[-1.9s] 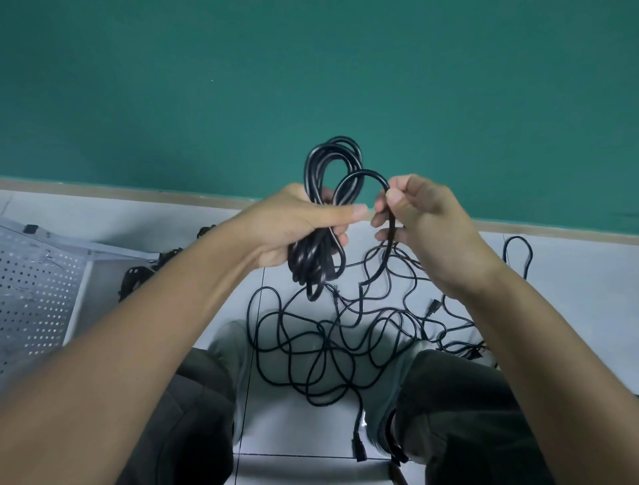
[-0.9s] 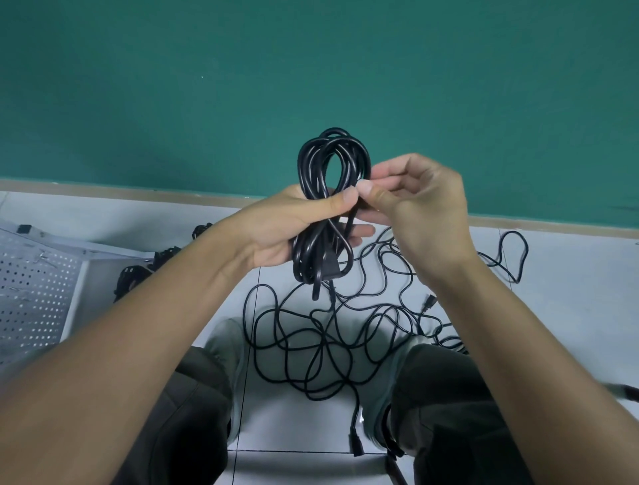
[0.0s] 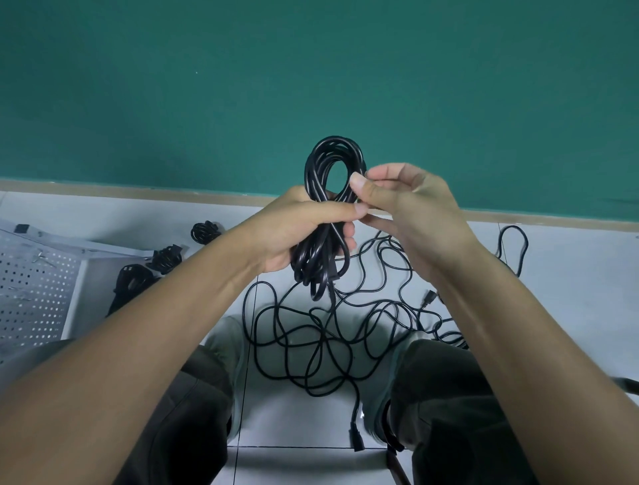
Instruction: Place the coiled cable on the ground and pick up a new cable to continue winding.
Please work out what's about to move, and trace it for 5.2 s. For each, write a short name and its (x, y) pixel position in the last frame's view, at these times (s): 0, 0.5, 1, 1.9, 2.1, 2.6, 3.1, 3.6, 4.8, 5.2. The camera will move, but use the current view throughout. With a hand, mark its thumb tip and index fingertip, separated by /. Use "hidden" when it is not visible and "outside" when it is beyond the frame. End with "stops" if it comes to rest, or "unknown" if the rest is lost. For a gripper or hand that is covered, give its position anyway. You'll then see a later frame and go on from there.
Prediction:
black power cable: (326, 214) (270, 163) (279, 162) (322, 212) (307, 187) (303, 198) (328, 203) (332, 204) (302, 174) (318, 193)
left hand: (364, 211)/(355, 225) (297, 132)/(287, 161) (305, 149)/(286, 170) (361, 229)/(353, 219) (339, 195)/(330, 193) (338, 206)/(318, 206) (366, 205)/(363, 199) (370, 198)/(363, 208) (333, 153)/(320, 179) (354, 199)/(351, 197)
right hand: (354, 177)/(363, 181) (353, 174)/(290, 244) (334, 232)/(338, 243) (357, 211)/(363, 194) (349, 214)/(353, 208) (360, 190)/(349, 186) (371, 164)/(356, 151) (363, 140)/(367, 153) (347, 182)/(353, 169) (354, 186)/(365, 181)

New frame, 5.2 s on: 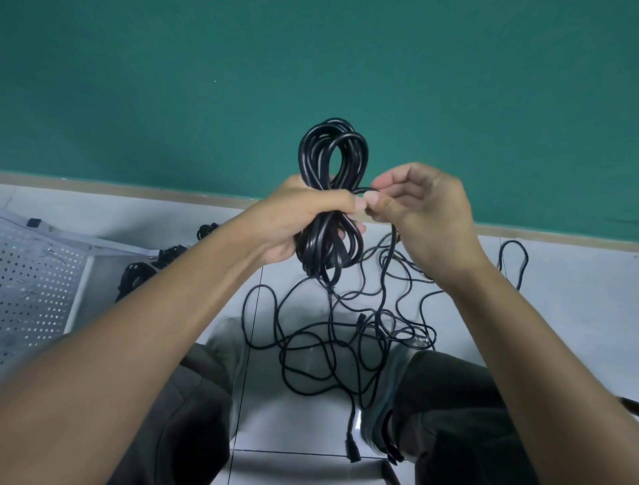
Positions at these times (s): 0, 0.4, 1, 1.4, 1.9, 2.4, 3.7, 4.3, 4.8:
black power cable: (330, 201) (306, 176) (329, 194) (337, 207) (325, 188) (243, 138) (304, 177) (325, 198) (339, 208)
left hand: (365, 207)/(362, 206) (336, 171)/(323, 184) (362, 187)/(370, 199) (365, 212)/(376, 207) (359, 174)/(352, 188) (265, 113)/(262, 128) (341, 170)/(326, 182) (370, 185)/(352, 204) (378, 213)/(378, 206)
right hand: (365, 196)/(376, 191) (373, 210)/(367, 210) (354, 197)/(369, 189) (365, 189)/(368, 192) (375, 180)/(333, 212) (323, 222)/(307, 276) (354, 244)/(351, 242) (360, 192)/(366, 190) (372, 182)/(376, 190)

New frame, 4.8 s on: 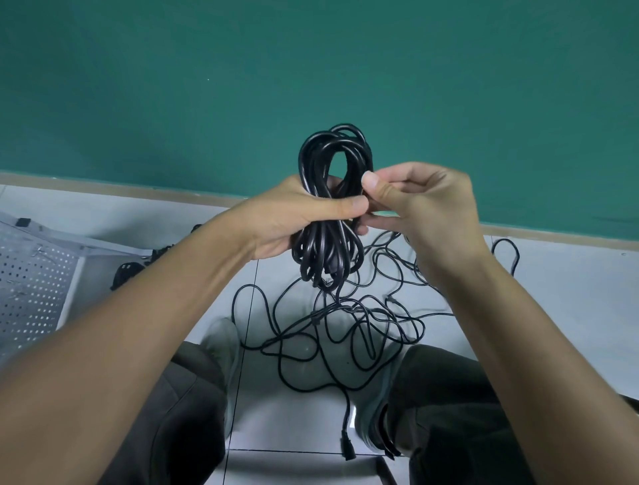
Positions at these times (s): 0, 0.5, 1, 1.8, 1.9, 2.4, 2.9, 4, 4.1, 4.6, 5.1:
black power cable: (332, 206) (307, 171) (226, 123) (332, 194) (331, 192) (305, 171) (348, 226) (306, 173) (288, 165) (228, 142) (259, 147)
left hand: (370, 210)/(371, 204) (340, 154)/(331, 167) (249, 106)/(244, 127) (377, 196)/(360, 199) (372, 196)/(364, 195) (338, 165)/(331, 165) (379, 225)/(384, 226) (329, 152)/(327, 166) (309, 140)/(307, 155) (247, 120)/(238, 130) (282, 130)/(281, 139)
right hand: (364, 180)/(368, 188) (372, 167)/(310, 217) (307, 225)/(306, 256) (341, 198)/(382, 194) (343, 193)/(386, 203) (374, 198)/(374, 203) (380, 167)/(377, 178) (382, 169)/(311, 225) (373, 174)/(309, 227) (330, 248)/(316, 242) (432, 189)/(406, 178)

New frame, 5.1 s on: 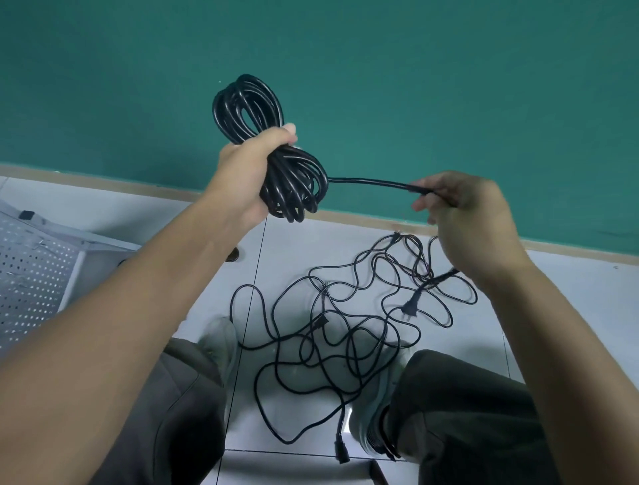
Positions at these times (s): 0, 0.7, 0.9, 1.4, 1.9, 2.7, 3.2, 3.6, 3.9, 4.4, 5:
black power cable: (272, 150) (305, 189) (290, 175) (287, 182) (342, 206) (350, 209) (352, 245) (370, 338) (374, 347) (370, 295) (379, 267)
left hand: (294, 135)/(293, 143) (322, 176)/(310, 181) (309, 160)/(303, 169) (301, 165)/(294, 170) (368, 181)/(372, 203) (389, 217)/(391, 215) (376, 274)/(381, 274) (379, 381)/(377, 372) (387, 374)/(380, 374) (394, 296)/(387, 287) (408, 281)/(400, 268)
right hand: (437, 196)/(412, 185) (416, 167)/(409, 164) (413, 192)/(400, 190) (340, 249)/(322, 244) (361, 216)/(370, 203) (383, 197)/(393, 195) (406, 259)/(397, 270) (367, 230)/(381, 272) (304, 219)/(345, 253) (357, 238)/(370, 248) (403, 258)/(414, 265)

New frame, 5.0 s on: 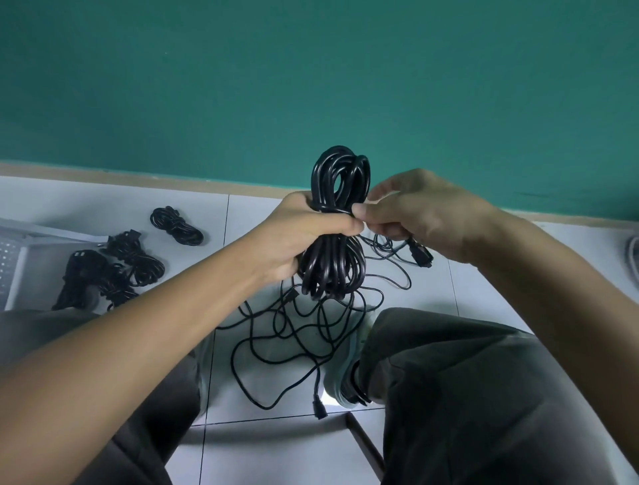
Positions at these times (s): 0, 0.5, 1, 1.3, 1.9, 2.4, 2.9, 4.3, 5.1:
black power cable: (335, 222) (318, 219) (332, 208) (331, 203) (340, 194) (330, 197) (335, 178) (356, 206) (328, 184)
left hand: (361, 231)/(354, 223) (345, 222)/(358, 223) (352, 188)/(353, 217) (347, 233)/(349, 205) (345, 199)/(343, 177) (344, 198)/(350, 189) (348, 185)/(347, 163) (378, 208)/(354, 188) (338, 165)/(348, 173)
right hand: (356, 211)/(365, 217) (339, 213)/(337, 212) (349, 196)/(346, 198) (350, 192)/(349, 192) (360, 197)/(363, 166) (348, 190)/(359, 173) (356, 157)/(336, 132) (359, 131)/(362, 167) (365, 179)/(347, 166)

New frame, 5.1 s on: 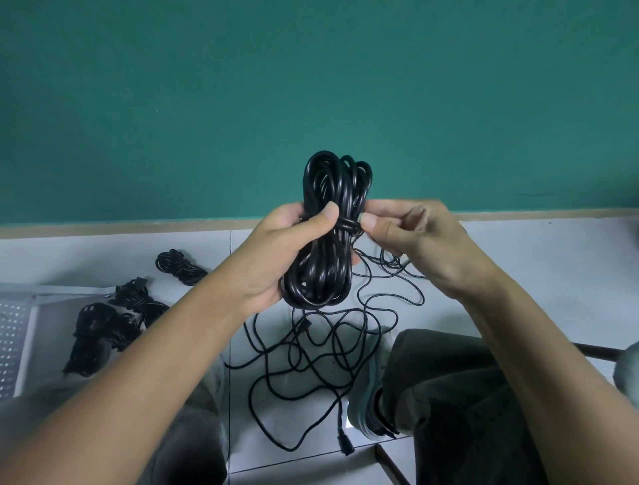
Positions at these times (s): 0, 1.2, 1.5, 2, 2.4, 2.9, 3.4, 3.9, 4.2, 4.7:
black power cable: (329, 229) (321, 231) (329, 242) (341, 246) (327, 223) (330, 220) (332, 215) (342, 219) (331, 229) (353, 221)
left hand: (336, 211)/(348, 213) (334, 196)/(332, 199) (321, 195)/(334, 220) (325, 198)/(337, 226) (321, 186)/(319, 204) (336, 188)/(334, 190) (337, 189)/(332, 186) (349, 199)/(344, 189) (337, 210)/(336, 199) (327, 203)/(348, 190)
right hand: (366, 220)/(346, 207) (337, 229)/(312, 215) (330, 237)/(324, 204) (355, 235)/(373, 216) (351, 202)/(370, 188) (362, 198)/(370, 161) (355, 204)/(342, 180) (365, 202)/(359, 192) (352, 212)/(343, 209) (375, 198)/(360, 194)

